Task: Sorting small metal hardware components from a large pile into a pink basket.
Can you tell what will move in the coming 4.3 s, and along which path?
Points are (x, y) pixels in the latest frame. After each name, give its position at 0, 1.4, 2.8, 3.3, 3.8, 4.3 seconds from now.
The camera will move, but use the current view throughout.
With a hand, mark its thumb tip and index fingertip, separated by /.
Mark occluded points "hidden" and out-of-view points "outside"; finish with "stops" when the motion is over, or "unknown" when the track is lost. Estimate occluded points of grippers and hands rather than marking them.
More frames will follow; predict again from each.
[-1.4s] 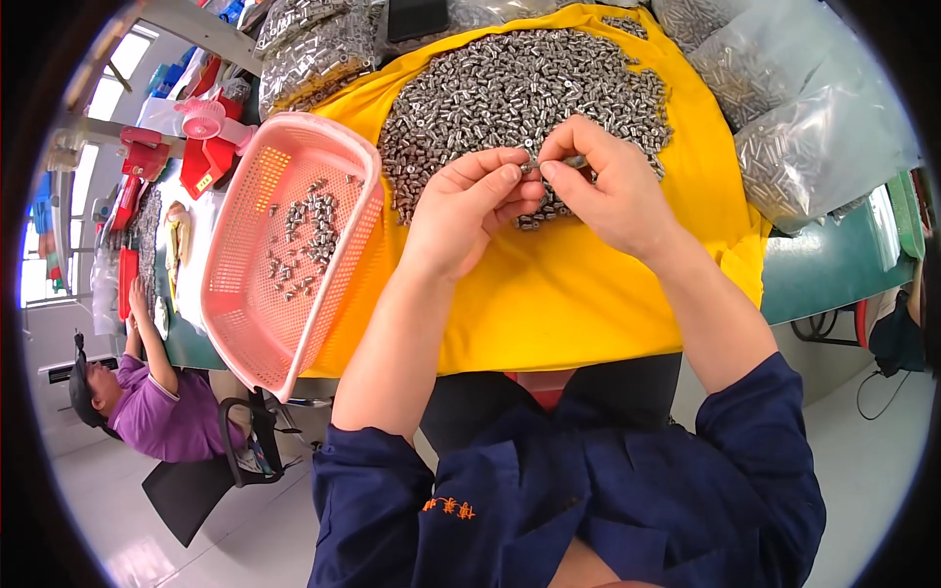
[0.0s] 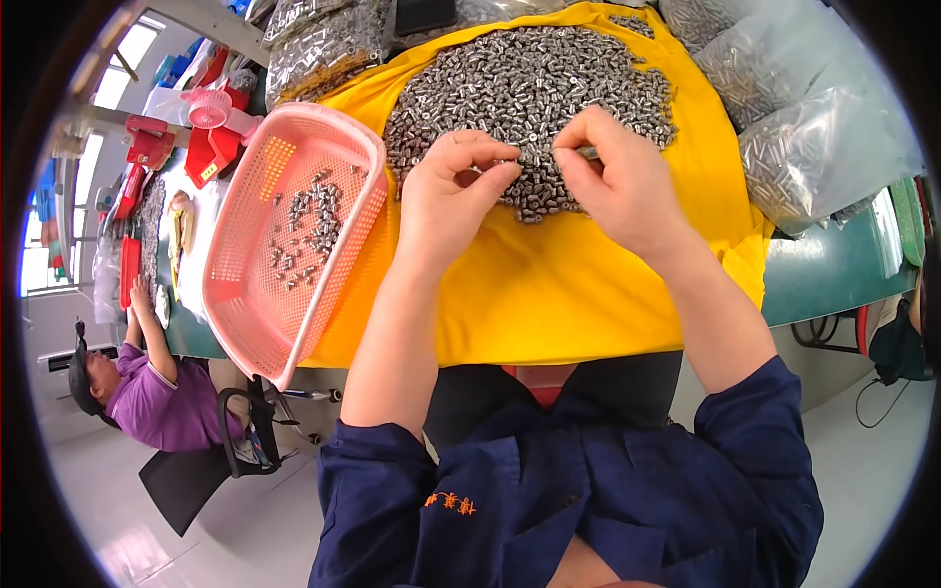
thin metal gauge pin: (550, 151) (562, 145) (536, 180) (541, 165) (530, 175) (532, 181)
small metal sleeve: hidden hidden (529, 181) (512, 171) (518, 175) (526, 180)
left hand: (501, 164)/(505, 152) (433, 167)/(431, 154) (519, 186)/(521, 171) (503, 177)/(504, 161) (502, 179)/(509, 164) (511, 184)/(517, 169)
right hand: (565, 156)/(571, 150) (575, 149)/(577, 144) (549, 185)/(550, 177) (554, 177)/(557, 169) (547, 177)/(546, 171) (544, 183)/(551, 181)

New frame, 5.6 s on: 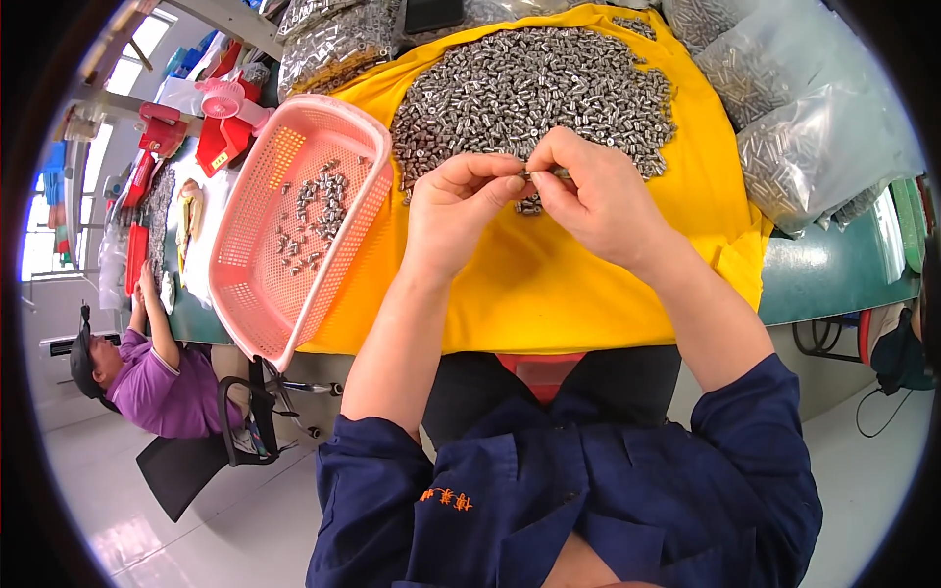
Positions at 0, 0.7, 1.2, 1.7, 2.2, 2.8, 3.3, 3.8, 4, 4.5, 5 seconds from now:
thin metal gauge pin: (528, 175) (556, 125) (538, 143) (536, 167) (533, 172) (531, 162) (534, 167) (549, 129) (549, 132) (540, 140) (538, 164)
small metal sleeve: hidden hidden (482, 186) (530, 169) (529, 173) (517, 163) (529, 167) hidden hidden hidden hidden
small metal sleeve: hidden hidden hidden hidden hidden hidden hidden hidden hidden (502, 192) (530, 166)
left hand: (514, 181)/(514, 162) (289, 184)/(279, 169) (479, 191)/(474, 185) (519, 177)/(523, 157) (523, 179)/(525, 165) (497, 162)/(506, 145) (516, 171)/(519, 158) (301, 174)/(286, 155) (463, 195)/(470, 177) (491, 196)/(490, 185) (520, 172)/(523, 153)
right hand: (543, 176)/(548, 170) (569, 130)/(570, 126) (553, 149)/(556, 143) (551, 166)/(550, 160) (543, 171)/(551, 169) (547, 165)/(546, 159) (547, 171)/(551, 162) (559, 132)/(560, 132) (557, 136)/(558, 135) (553, 145)/(552, 142) (556, 165)/(551, 160)

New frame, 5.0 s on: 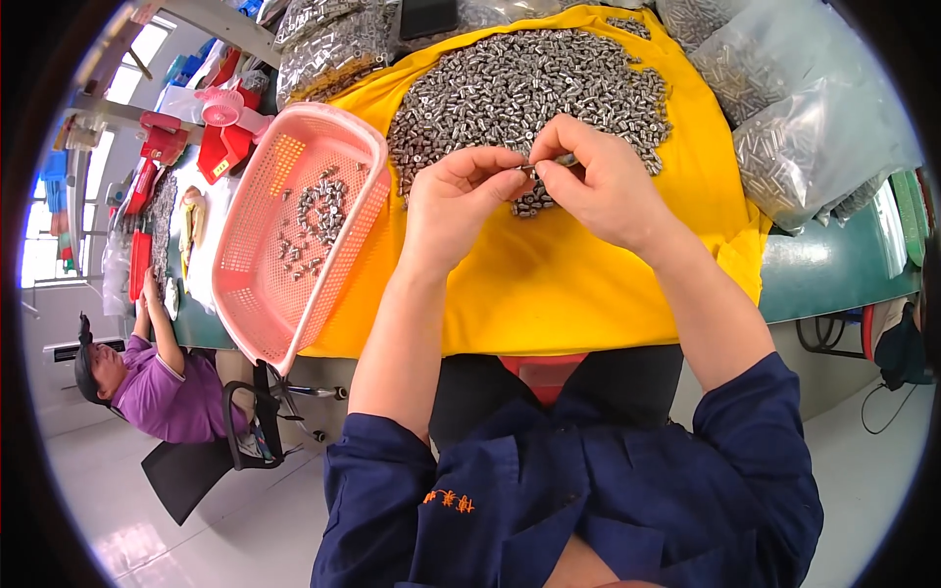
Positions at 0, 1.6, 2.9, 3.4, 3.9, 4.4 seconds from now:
thin metal gauge pin: (532, 168) (529, 171) (541, 150) (531, 154) (529, 164) (530, 170)
small metal sleeve: hidden hidden (462, 198) (511, 149) (522, 159) (527, 170)
left hand: (515, 176)/(518, 156) (505, 171)/(513, 158) (458, 215)/(453, 205) (498, 149)/(511, 151) (505, 156)/(517, 152) (520, 171)/(526, 160)

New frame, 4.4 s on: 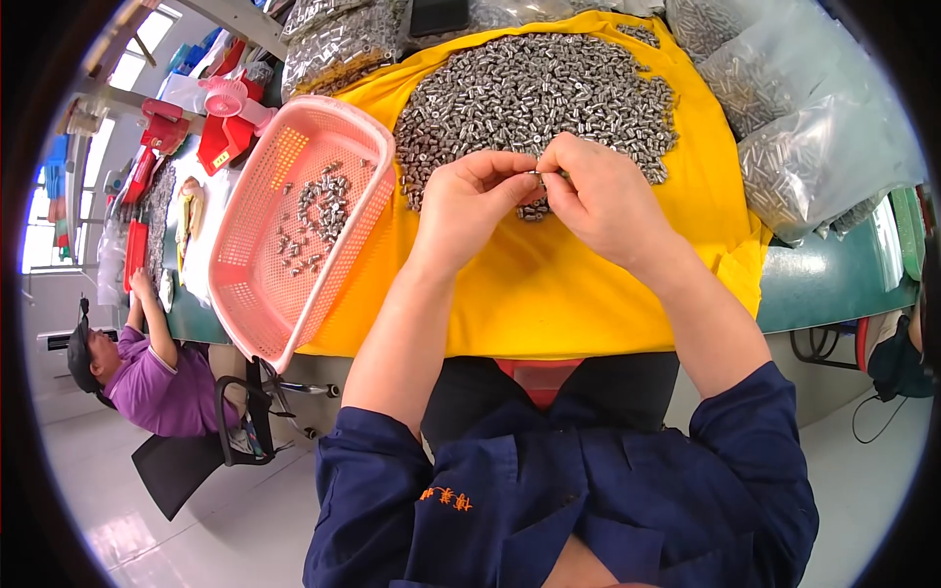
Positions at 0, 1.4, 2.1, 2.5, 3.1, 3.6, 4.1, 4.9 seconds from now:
thin metal gauge pin: (540, 173) (538, 169) (562, 118) (545, 143) (539, 145) (499, 152) (518, 152) (537, 167)
small metal sleeve: hidden hidden hidden hidden (504, 178) (478, 158) (489, 157) (530, 167)
left hand: (528, 174)/(535, 163) (521, 172)/(528, 158) (464, 199)/(457, 179) (519, 219)/(511, 211) (501, 187)/(499, 178) (474, 163)/(477, 147) (479, 164)/(485, 147) (527, 175)/(525, 157)
right hand: (553, 175)/(558, 173) (557, 169)/(556, 166) (572, 123)/(570, 122) (555, 146)/(556, 143) (552, 148)/(551, 145) (515, 156)/(515, 149) (530, 164)/(529, 153) (551, 168)/(554, 163)

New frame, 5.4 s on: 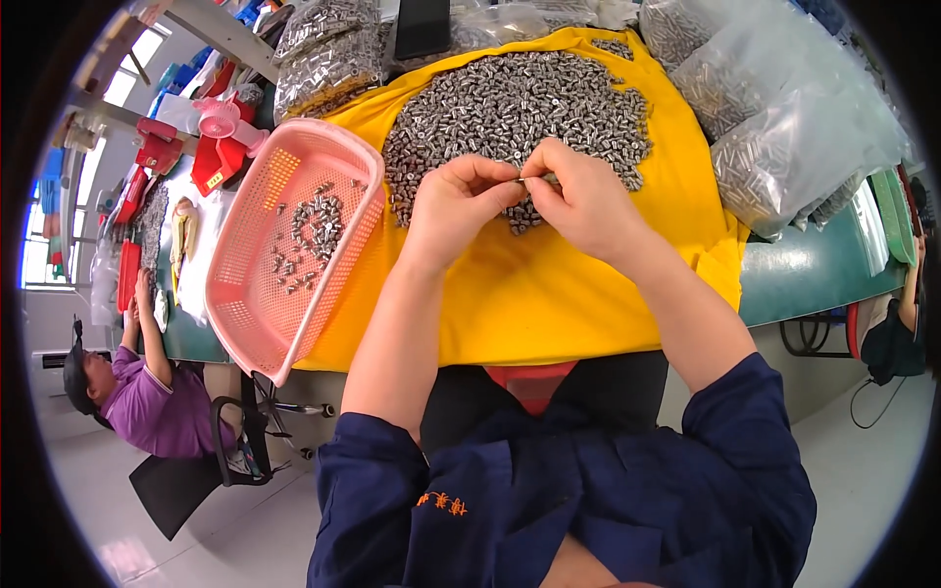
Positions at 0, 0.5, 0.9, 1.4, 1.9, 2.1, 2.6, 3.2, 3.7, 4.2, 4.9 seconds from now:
thin metal gauge pin: (522, 179) (523, 168) (522, 168) (521, 171) (525, 174) (520, 168) (540, 139) (524, 157) (524, 163) (525, 174) (532, 161)
small metal sleeve: (518, 181) (512, 166) (502, 164) (514, 171) (521, 175) (515, 169) hidden hidden hidden hidden hidden
small metal sleeve: hidden hidden hidden hidden hidden hidden hidden (497, 194) (512, 168) (519, 176) (511, 169)
left hand: (514, 188)/(514, 170) (502, 173)/(508, 162) (487, 169)/(493, 155) (497, 172)/(506, 157) (513, 179)/(517, 163) (504, 176)/(506, 161) (435, 213)/(427, 188) (491, 200)/(491, 190) (497, 171)/(501, 154) (507, 181)/(514, 164) (502, 177)/(502, 162)
right hand: (532, 179)/(533, 174) (536, 170)/(538, 164) (534, 171)/(534, 166) (533, 173)/(533, 168) (537, 175)/(543, 174) (529, 170)/(532, 169) (549, 145)/(544, 135) (535, 160)/(530, 154) (538, 163)/(535, 158) (537, 176)/(539, 174) (547, 166)/(552, 161)

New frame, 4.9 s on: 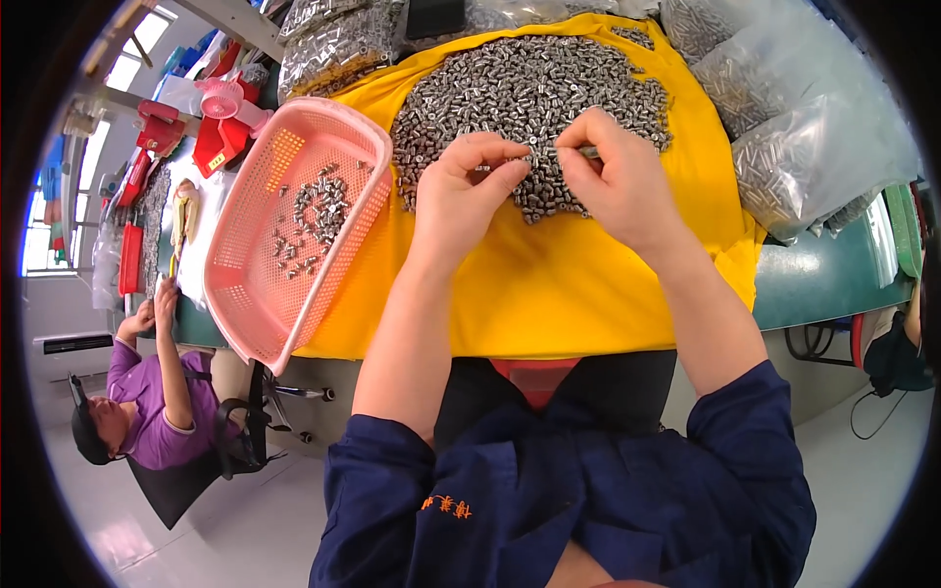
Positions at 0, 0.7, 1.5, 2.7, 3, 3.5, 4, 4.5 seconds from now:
thin metal gauge pin: (551, 148) (543, 162) (562, 125) (539, 159) stops
left hand: (518, 164)/(518, 149) (524, 166)/(530, 149) (420, 186)/(409, 174) (517, 169)/(523, 150) (522, 175)/(526, 156) (525, 180)/(526, 163) (512, 168)/(518, 152) (518, 166)/(524, 153)
right hand: (566, 155)/(572, 150) (557, 166)/(561, 163) (575, 131)/(572, 126) (552, 164)/(551, 160) stops

